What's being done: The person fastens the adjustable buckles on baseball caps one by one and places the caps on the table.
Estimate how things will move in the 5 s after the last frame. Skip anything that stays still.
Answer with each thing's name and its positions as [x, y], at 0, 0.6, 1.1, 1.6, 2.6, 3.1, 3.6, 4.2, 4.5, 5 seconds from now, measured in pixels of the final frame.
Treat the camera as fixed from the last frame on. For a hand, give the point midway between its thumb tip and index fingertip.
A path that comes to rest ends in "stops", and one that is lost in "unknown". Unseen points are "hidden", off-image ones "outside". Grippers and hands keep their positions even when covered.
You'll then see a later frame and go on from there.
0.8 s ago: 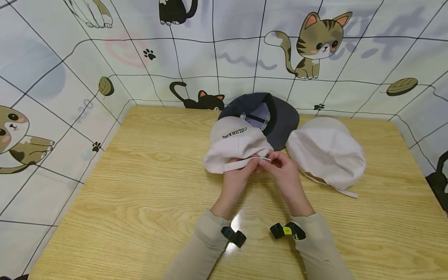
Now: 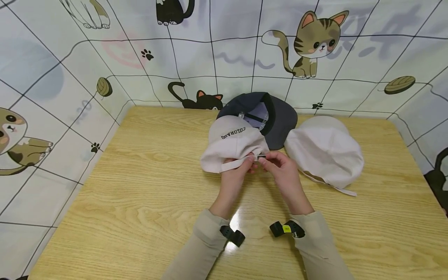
left hand: [256, 157] [257, 158] [258, 159] [256, 158] [255, 158] [255, 158] [255, 158] [248, 152] [241, 147] [230, 146]

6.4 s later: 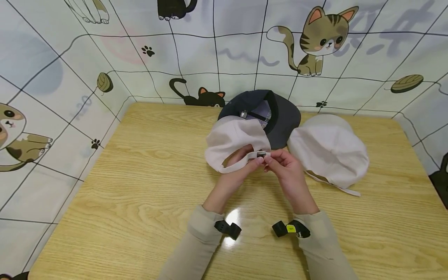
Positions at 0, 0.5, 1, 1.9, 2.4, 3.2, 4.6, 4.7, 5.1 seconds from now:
left hand: [264, 154] [264, 162] [262, 161] [262, 167] stops
right hand: [269, 158] [261, 163] stops

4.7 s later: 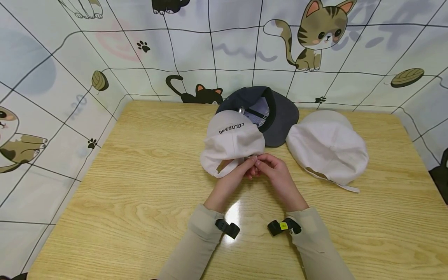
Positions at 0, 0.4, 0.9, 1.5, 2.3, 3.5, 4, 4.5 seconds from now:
right hand: [258, 162] [258, 162] [257, 162] [257, 162] [257, 162] [262, 160] [264, 160] [273, 154]

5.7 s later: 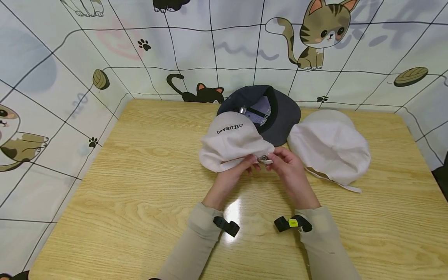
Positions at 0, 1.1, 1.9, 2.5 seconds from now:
right hand: [272, 153] [268, 156] [272, 154] [263, 159]

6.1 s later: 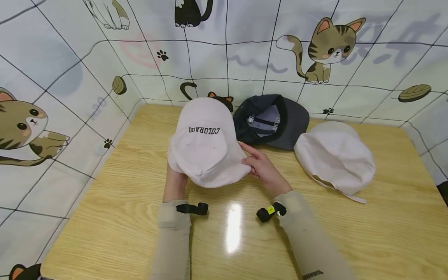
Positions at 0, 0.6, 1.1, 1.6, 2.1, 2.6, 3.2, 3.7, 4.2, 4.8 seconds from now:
white COLORADO baseball cap: [206, 145] [188, 151] [188, 150] [199, 141] stops
navy baseball cap: [270, 122] [270, 122] [270, 122] [270, 122] [270, 122] [265, 135] [276, 164] [272, 158] [280, 168] [285, 163]
right hand: [244, 152] [218, 155] [217, 157] [247, 140] [257, 142] [277, 152] [304, 169] [275, 160] [265, 160] [307, 143]

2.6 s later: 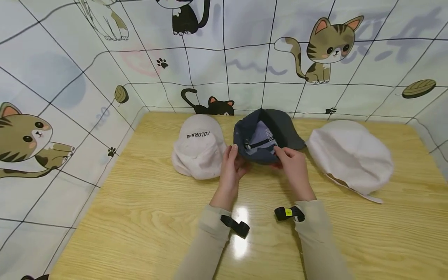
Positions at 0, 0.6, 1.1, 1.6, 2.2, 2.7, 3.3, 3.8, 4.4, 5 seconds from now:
navy baseball cap: [266, 137] [278, 166] [274, 161] [282, 170] [287, 165] [278, 154] [275, 156] [263, 143] [262, 142] [259, 143]
left hand: [236, 146] [261, 154] [251, 151] [266, 158] [256, 159] [251, 154] [275, 172] [260, 154] [267, 159] [269, 162]
right hand: [279, 154] [307, 171] [277, 163] [267, 163] [308, 144] [303, 142] [301, 154] [295, 167] [287, 165] [279, 173]

